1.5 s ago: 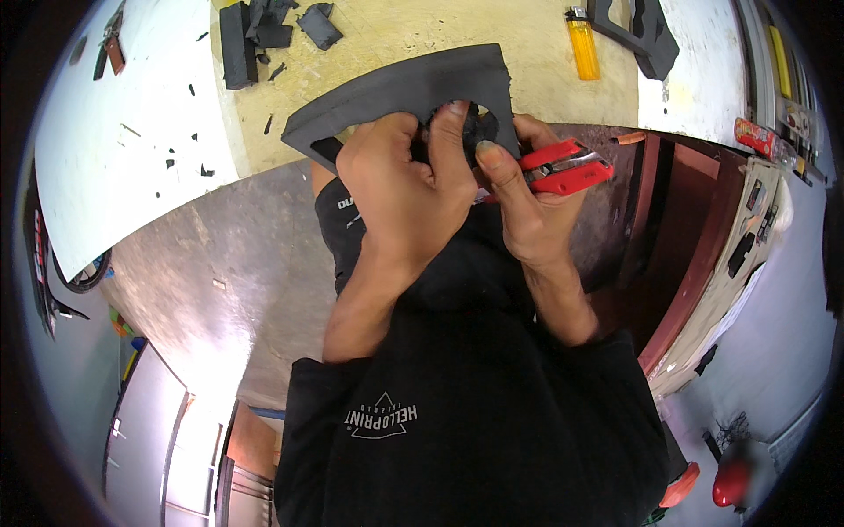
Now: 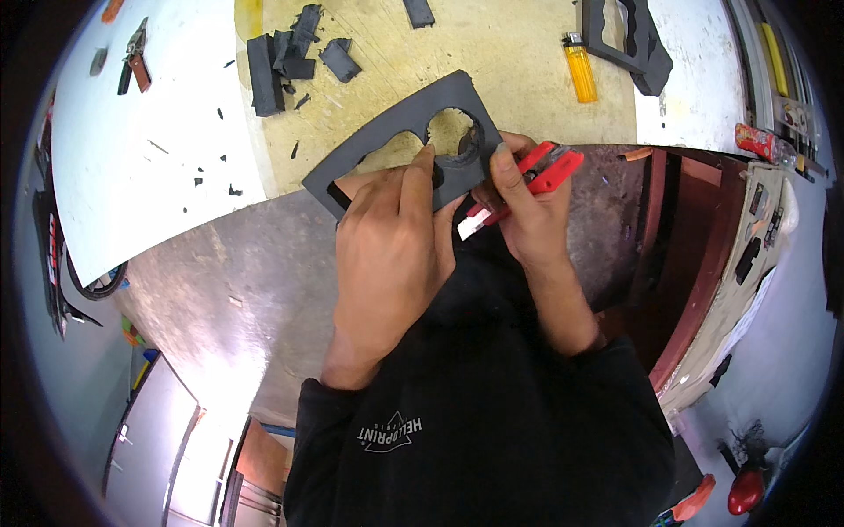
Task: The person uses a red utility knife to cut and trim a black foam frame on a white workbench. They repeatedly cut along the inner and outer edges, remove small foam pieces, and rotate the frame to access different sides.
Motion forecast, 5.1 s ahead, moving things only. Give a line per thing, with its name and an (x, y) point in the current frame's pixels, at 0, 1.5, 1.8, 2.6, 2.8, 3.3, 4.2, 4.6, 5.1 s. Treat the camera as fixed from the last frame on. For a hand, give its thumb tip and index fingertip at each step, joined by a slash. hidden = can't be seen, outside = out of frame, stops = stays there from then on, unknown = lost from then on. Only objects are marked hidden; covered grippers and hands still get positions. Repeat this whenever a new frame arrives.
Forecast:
black foam frame with cutout: (406, 148) (451, 222) (449, 243) (364, 237) (418, 239) (446, 205) (429, 108) (430, 121) (432, 119)
red utility knife: (530, 180) (589, 182) (594, 184) (583, 203) (583, 198) (609, 168) (634, 166) (588, 99) (518, 79)
left hand: (445, 198)/(427, 151) (376, 194)/(387, 148) (368, 196)/(401, 162) (362, 220)/(443, 208) (361, 172)/(408, 134) (371, 175)/(372, 125) (462, 124)/(450, 46) (444, 171)/(448, 78) (455, 166)/(460, 79)
right hand: (496, 147)/(475, 141) (496, 170)/(494, 139) (504, 179)/(501, 169) (622, 159)/(540, 149) (640, 150)/(588, 130) (612, 196)/(607, 151) (627, 186)/(633, 140) (612, 115)/(585, 83) (590, 94)/(532, 64)

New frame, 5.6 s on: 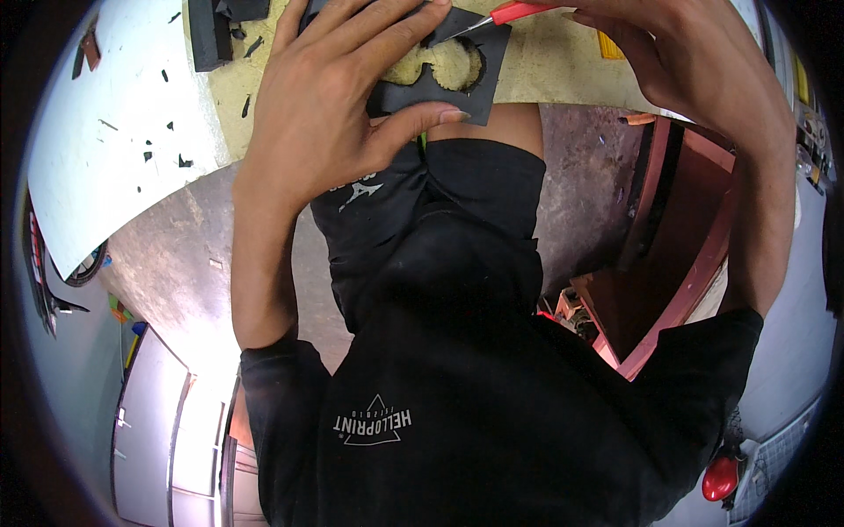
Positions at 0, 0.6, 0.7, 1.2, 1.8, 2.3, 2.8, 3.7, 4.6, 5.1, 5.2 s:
red utility knife: (521, 11) (540, 17) (545, 21) (597, 52) (708, 121) (642, 123) (646, 92) (614, 90) (615, 112) stops
left hand: (445, 114)/(457, 9) (446, 114)/(467, 18) (447, 114)/(465, 20) (453, 111)/(467, 17) (464, 121)/(450, 13) (450, 135)/outside (422, 110)/outside (428, 110)/(446, 15) (434, 121)/(456, 16) stops
right hand: (630, 49)/outside (606, 60)/(540, 0) (607, 66)/(542, 4) (637, 100)/(595, 13) (740, 227)/(689, 69) (590, 90)/(595, 61) (596, 85)/(578, 38) (555, 68)/(524, 37) (554, 76)/(534, 41) (546, 80)/(528, 45) (547, 80)/(528, 47)

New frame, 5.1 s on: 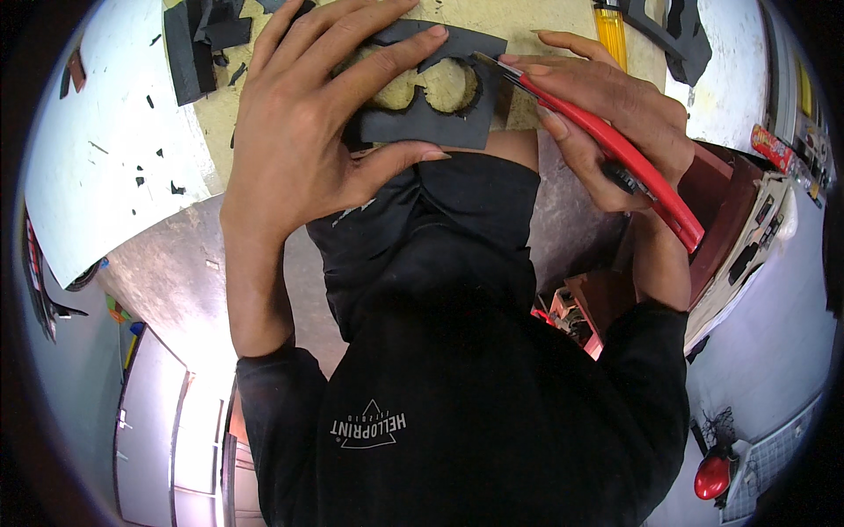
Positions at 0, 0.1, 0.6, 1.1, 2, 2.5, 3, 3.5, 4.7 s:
black foam frame with cutout: (404, 86) (403, 85) (404, 84) (404, 84) (422, 96) (423, 97) (422, 98) (438, 93) (425, 95)
red utility knife: (611, 145) (610, 145) (598, 173) (597, 185) (606, 170) (587, 194) (569, 215) (618, 201) (591, 187)
left hand: (425, 150)/(447, 36) (425, 150)/(447, 36) (426, 148)/(446, 38) (430, 142)/(450, 34) (455, 143)/(475, 42) (449, 139)/(476, 42) (450, 141)/(472, 46) (470, 120)/(455, 25) (451, 125)/(447, 25)
right hand: (543, 113)/(526, 76) (545, 112)/(526, 79) (553, 128)/(535, 93) (549, 136)/(542, 98) (556, 126)/(551, 89) (546, 146)/(552, 106) (530, 157)/(540, 122) (574, 145)/(596, 106) (540, 116)/(553, 73)

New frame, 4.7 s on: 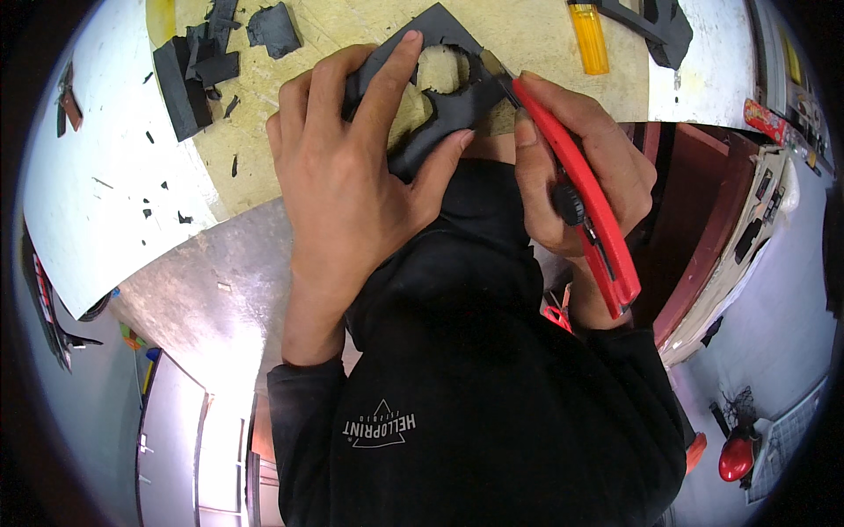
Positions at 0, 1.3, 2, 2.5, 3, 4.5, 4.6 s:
black foam frame with cutout: (411, 111) (424, 110) (427, 111) (448, 107) (455, 110) (486, 96) (486, 96)
red utility knife: (578, 184) (580, 174) (572, 192) (593, 164) (578, 175) (583, 168) (584, 168)
left hand: (440, 136)/(424, 41) (460, 119)/(429, 25) (459, 118)/(431, 25) (452, 102)/(422, 35) (427, 84)/(415, 36) (456, 86)/(482, 15) (456, 86)/(481, 15)
right hand: (522, 120)/(529, 77) (534, 108)/(536, 71) (530, 116)/(540, 93) (538, 93)/(536, 50) (525, 100)/(539, 62) (543, 113)/(546, 74) (543, 113)/(547, 74)

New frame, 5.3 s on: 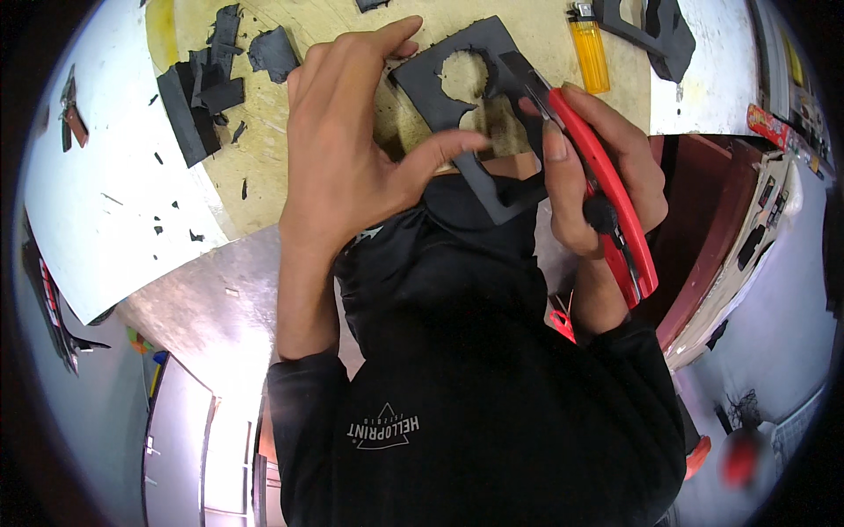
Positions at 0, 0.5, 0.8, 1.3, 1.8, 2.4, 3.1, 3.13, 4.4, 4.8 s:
black foam frame with cutout: (485, 119) (487, 124) (490, 125) (434, 63) (460, 94) (449, 71) (423, 118) (426, 120) (316, 175) (335, 236)
red utility knife: (600, 182) (569, 196) (592, 184) (589, 87) (578, 138) (592, 135) (641, 146) (644, 146) (525, 20) (497, 21)
left hand: (462, 134)/(424, 26) (444, 137)/(439, 57) (442, 129)/(443, 54) (377, 62)/(370, 7) (399, 95)/(405, 43) (407, 70)/outside (345, 102)/(295, 21) (345, 107)/(293, 25) (378, 317)/(367, 353) (301, 306)/(242, 346)
right hand: (546, 129)/(562, 91) (519, 153)/(529, 112) (540, 150)/(568, 97) (522, 41)/outside (525, 113)/(554, 57) (544, 114)/(587, 62) (661, 278)/(646, 94) (665, 288)/(649, 95) (518, 61)/(530, 18) (500, 64)/(513, 23)

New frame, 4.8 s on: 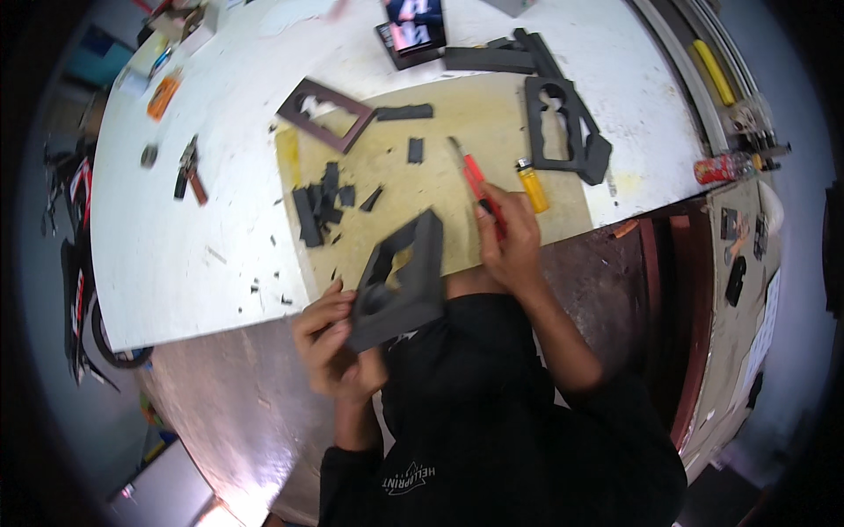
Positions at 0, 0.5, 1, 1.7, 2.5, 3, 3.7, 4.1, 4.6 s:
black foam frame with cutout: (398, 279) (399, 287) (424, 276) (429, 335) (413, 365) (419, 360) (430, 351) (422, 315) (428, 277)
red utility knife: (479, 184) (477, 186) (473, 185) (476, 180) (466, 168) (465, 175) (467, 156) (447, 158) (443, 160)
left hand: (370, 324)/(338, 321) (341, 293)/(322, 258) (385, 268)/(370, 240) (388, 328)/(374, 300) (359, 356)/(360, 334) (370, 351)/(373, 330) (380, 337)/(385, 311) (386, 307)/(381, 281) (405, 274)/(405, 258)
right hand: (484, 210)/(487, 184) (476, 215)/(485, 184) (472, 217)/(482, 182) (470, 209)/(482, 178) (465, 202)/(475, 173) (462, 206)/(473, 177) (459, 193)/(468, 164) (446, 191)/(456, 158) (446, 191)/(458, 162)

